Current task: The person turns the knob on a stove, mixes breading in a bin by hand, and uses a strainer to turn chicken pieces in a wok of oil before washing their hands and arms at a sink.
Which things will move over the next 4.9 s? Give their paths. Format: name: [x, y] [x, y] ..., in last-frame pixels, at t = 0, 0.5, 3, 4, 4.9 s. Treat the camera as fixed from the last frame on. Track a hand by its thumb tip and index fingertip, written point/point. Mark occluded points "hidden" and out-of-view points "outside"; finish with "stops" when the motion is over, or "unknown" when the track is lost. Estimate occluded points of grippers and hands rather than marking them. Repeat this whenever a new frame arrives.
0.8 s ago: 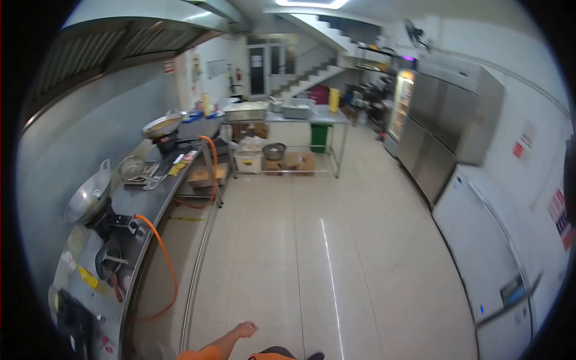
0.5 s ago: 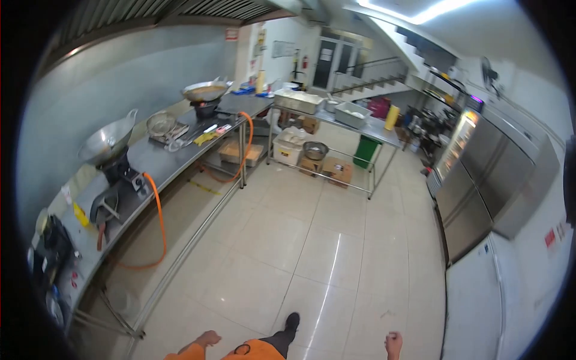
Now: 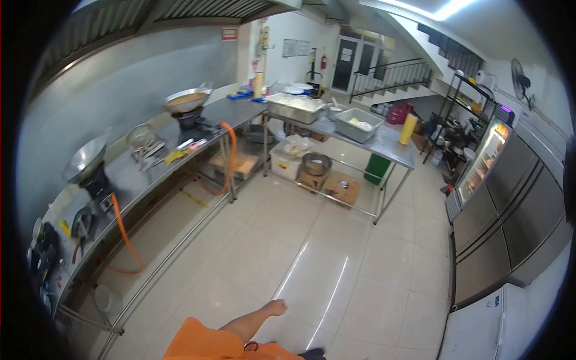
chrome faucet lever handle: hidden hidden [475, 134] [479, 149] [478, 155]

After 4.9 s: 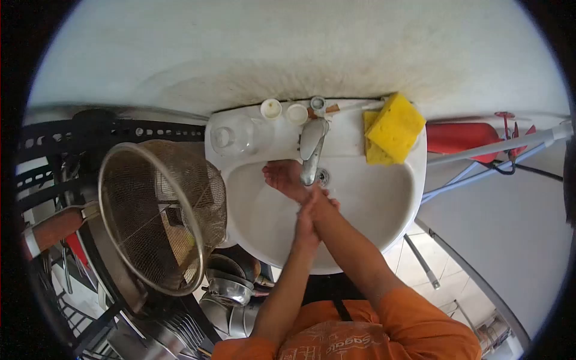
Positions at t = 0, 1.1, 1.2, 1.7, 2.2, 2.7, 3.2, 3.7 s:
left hand: [309, 194]/[320, 187] [297, 159]/[313, 159] [297, 160]/[316, 159] [291, 163]/[312, 165] [349, 167]/[347, 171] [352, 158]/[355, 161] [343, 173]/[337, 178] [342, 180]/[336, 172]
right hand: [275, 163]/[270, 166] [316, 173]/[323, 158] [319, 173]/[322, 162] [307, 180]/[307, 173] [312, 205]/[294, 210] [322, 191]/[295, 196] [318, 201]/[291, 204] [319, 199]/[304, 202]

